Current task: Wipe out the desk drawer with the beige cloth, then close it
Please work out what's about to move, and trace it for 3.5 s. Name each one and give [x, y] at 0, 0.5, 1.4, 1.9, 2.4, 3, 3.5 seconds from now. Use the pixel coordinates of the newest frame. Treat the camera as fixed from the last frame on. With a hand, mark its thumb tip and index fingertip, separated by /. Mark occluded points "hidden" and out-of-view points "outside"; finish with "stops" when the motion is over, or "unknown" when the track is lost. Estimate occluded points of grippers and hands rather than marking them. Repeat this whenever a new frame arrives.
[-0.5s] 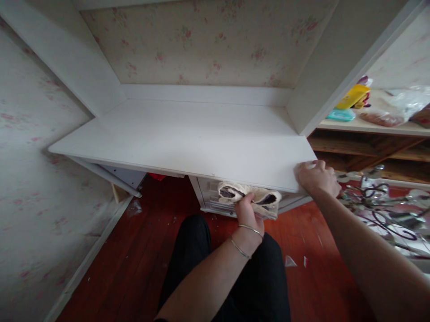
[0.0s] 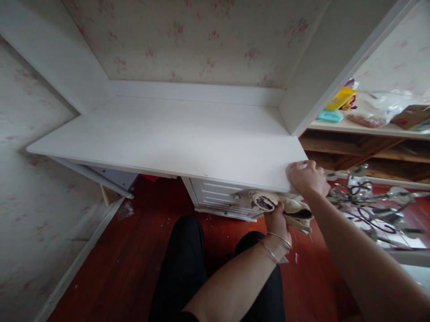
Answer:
folded beige cloth: [282, 207] [221, 204] [282, 209] [235, 205] [201, 190] [203, 132] [212, 143]
left hand: [283, 202]/[277, 199] [224, 198]/[223, 197] [280, 201]/[278, 201] [231, 199]/[230, 199] [204, 185]/[201, 182] [206, 159]/[211, 140] [207, 153]/[217, 140]

